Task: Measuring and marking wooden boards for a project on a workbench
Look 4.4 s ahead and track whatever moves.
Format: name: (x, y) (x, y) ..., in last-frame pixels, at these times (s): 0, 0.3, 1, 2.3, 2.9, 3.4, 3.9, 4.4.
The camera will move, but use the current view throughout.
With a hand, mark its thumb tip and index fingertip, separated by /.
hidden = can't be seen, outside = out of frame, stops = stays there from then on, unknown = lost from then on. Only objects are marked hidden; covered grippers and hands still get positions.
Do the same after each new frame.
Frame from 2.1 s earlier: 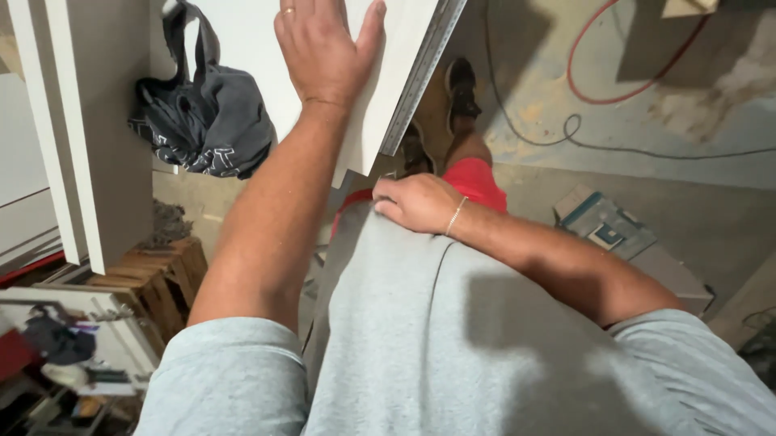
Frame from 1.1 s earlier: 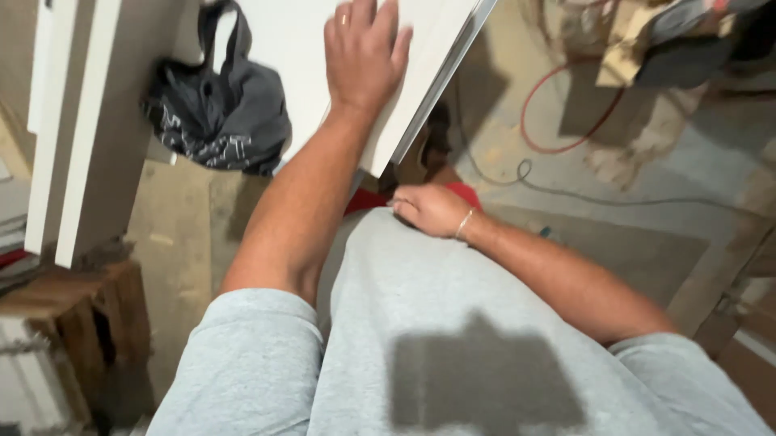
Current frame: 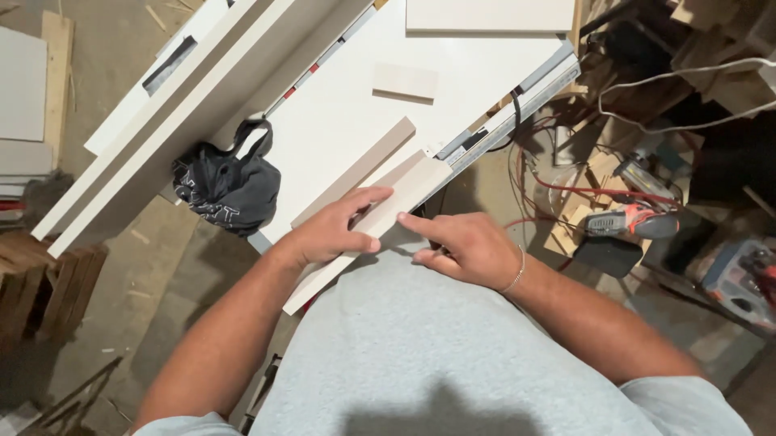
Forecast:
wide pale wooden board: (370, 230) (382, 234) (401, 243) (399, 227) (396, 240) (395, 242) (351, 242) (314, 227)
red and black utility knife: (434, 246) (456, 236) (504, 217) (486, 204) (506, 190) (496, 213) (448, 201) (403, 212)
left hand: (377, 250)/(391, 193) (391, 262)/(402, 199) (406, 281)/(413, 211) (413, 268)/(405, 194) (408, 264)/(413, 204) (406, 263)/(415, 206) (360, 265)/(378, 208) (318, 249)/(350, 204)
right hand: (419, 253)/(403, 214) (434, 237)/(417, 200) (471, 220)/(478, 177) (452, 206)/(476, 171) (483, 180)/(471, 167) (482, 183)/(474, 168) (422, 208)/(424, 181) (381, 217)/(385, 197)

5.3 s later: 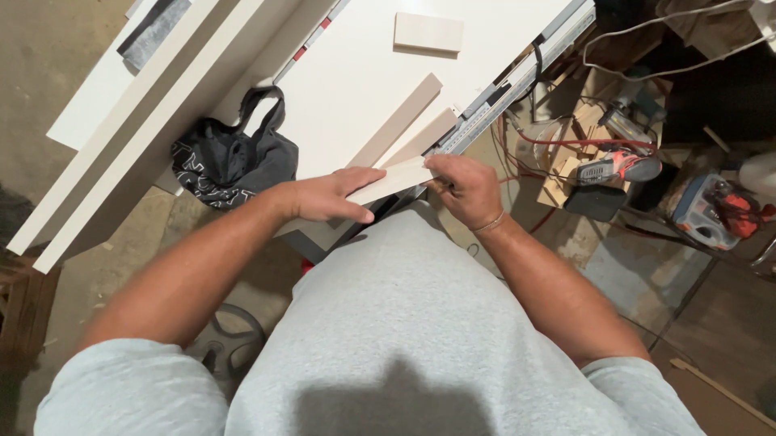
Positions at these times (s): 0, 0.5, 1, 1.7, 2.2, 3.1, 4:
red and black utility knife: (444, 185) (439, 197) (430, 200) (434, 208) (435, 207) (443, 208) (449, 202)
left hand: (370, 219)/(384, 178) (376, 209)/(385, 179) (374, 221)/(384, 185) (374, 212)/(385, 182) (375, 211)/(385, 179) (364, 198)/(361, 185) (273, 227)/(275, 206)
right hand: (425, 180)/(425, 165) (431, 187)/(425, 180) (437, 195)/(431, 180) (426, 205)/(419, 186) (425, 213)/(422, 187) (427, 206)/(427, 165) (418, 173)/(420, 150)

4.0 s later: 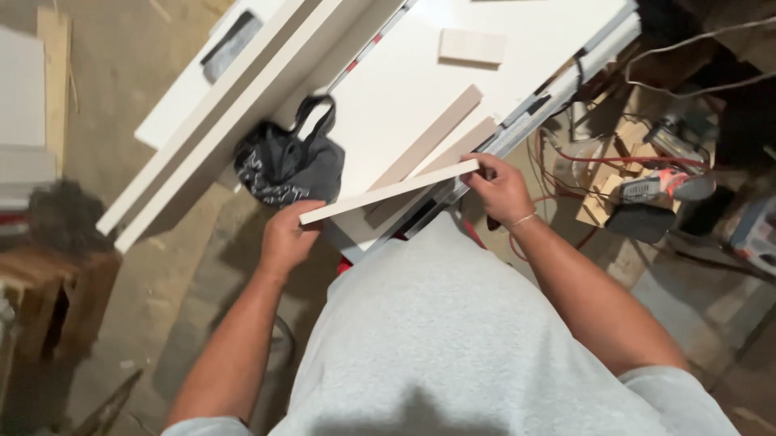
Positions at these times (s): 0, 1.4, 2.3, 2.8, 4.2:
wide pale wooden board: (388, 194) (505, 227) (507, 234) (499, 202) (388, 116)
red and black utility knife: (490, 206) hidden hidden (521, 183) (484, 221)
left hand: (320, 225)/(324, 204) (498, 246)/(503, 209) (496, 276)/(502, 240) (488, 212)/(490, 202) (435, 174)/(348, 108)
right hand: (460, 177)/(462, 156) (506, 194)/(495, 205) (529, 181)/(503, 184) (535, 120)/(521, 116) (488, 156)/(472, 157)

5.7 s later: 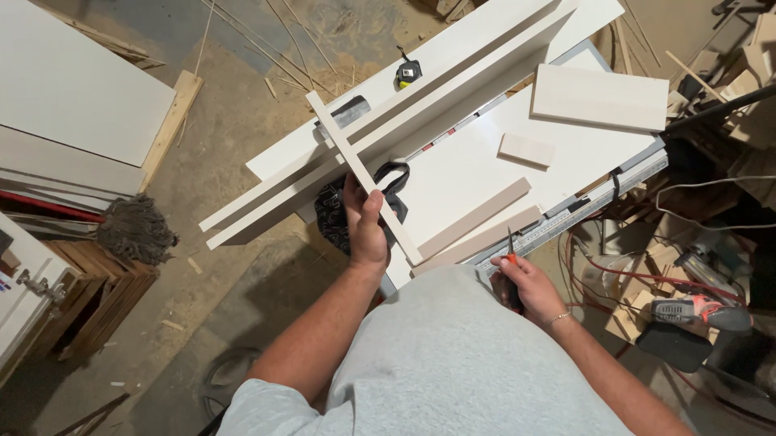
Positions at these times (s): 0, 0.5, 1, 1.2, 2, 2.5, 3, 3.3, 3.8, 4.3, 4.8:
wide pale wooden board: (364, 178) (370, 182) (383, 190) (388, 192) (451, 181) (499, 220) (507, 273) (507, 274) (526, 281) (550, 279) (520, 236)
red and black utility knife: (512, 272) (510, 270) (511, 271) (511, 271) (516, 281) (611, 276) (631, 283) (626, 281) (646, 299) (689, 313) (614, 307)
left hand: (377, 183)/(351, 166) (385, 187)/(358, 165) (413, 236)/(365, 180) (428, 242)/(372, 174) (469, 197)/(426, 165) (411, 186)/(403, 183) (431, 232)/(438, 224) (434, 231)/(442, 222) (440, 260)/(447, 242) (444, 273)/(454, 251) (470, 210)/(486, 235)
right hand: (501, 261)/(494, 261) (498, 260)/(493, 262) (499, 262)/(495, 267) (499, 262)/(495, 266) (480, 273)/(489, 255) (591, 267)/(594, 264) (616, 272)/(613, 271) (610, 272)/(609, 274) (630, 286)/(638, 280) (659, 303)/(667, 287) (585, 287)/(595, 276)

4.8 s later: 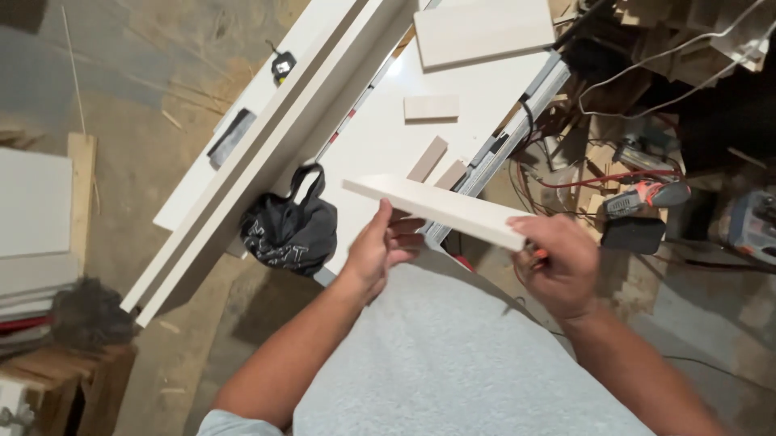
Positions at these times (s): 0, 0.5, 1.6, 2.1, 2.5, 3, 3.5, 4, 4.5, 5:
wide pale wooden board: (436, 210) (381, 128) (420, 208) (434, 199) (434, 199) (434, 197) (435, 199) (435, 197) (432, 200) (437, 194)
red and black utility knife: (536, 254) (491, 254) (490, 209) (500, 225) (497, 199) (492, 201) (457, 229) (404, 276) (445, 271) (517, 226)
left hand: (383, 199)/(413, 213) (397, 162)/(388, 164) (435, 231)/(440, 211) (424, 219)/(405, 182) (419, 214)/(403, 182) (417, 214)/(403, 181) (413, 210)/(402, 181) (412, 209)/(402, 180) (432, 249)/(413, 196) (426, 243)/(423, 190)
right hand: (505, 243)/(512, 229) (480, 248)/(482, 234) (477, 186)/(475, 180) (495, 200)/(493, 198) (495, 190)/(493, 188) (491, 194)/(488, 194) (455, 224)/(451, 226) (404, 270)/(402, 272) (434, 282)/(441, 276) (504, 172)/(502, 175)

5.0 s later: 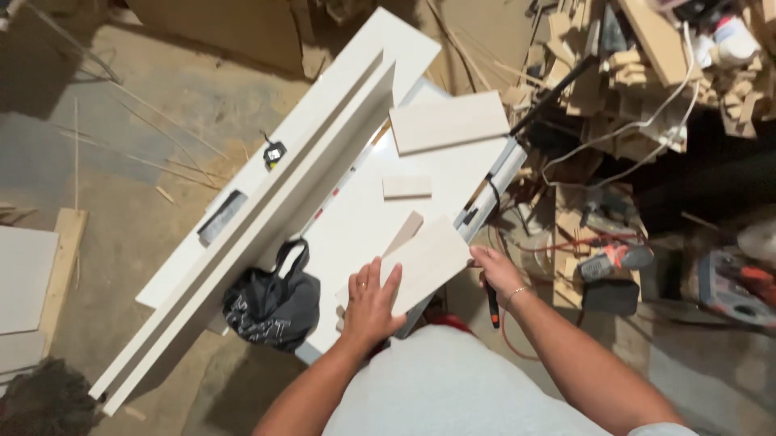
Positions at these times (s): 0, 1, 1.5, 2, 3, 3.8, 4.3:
wide pale wooden board: (412, 269) (451, 125) (450, 125) (445, 124) (450, 114) (445, 123) (456, 121)
red and black utility knife: (491, 297) (514, 162) (529, 155) (523, 150) (473, 164) (463, 168) (463, 168)
left hand: (403, 317)/(398, 266) (401, 301)/(369, 269) (401, 288)/(372, 262) (395, 287)/(371, 264) stops
right hand: (473, 247)/(472, 249) (506, 118)/(507, 123) (499, 114)/(509, 126) (495, 105)/(499, 111) (452, 169)/(455, 167) (499, 111)/(498, 118) (508, 107)/(507, 113)

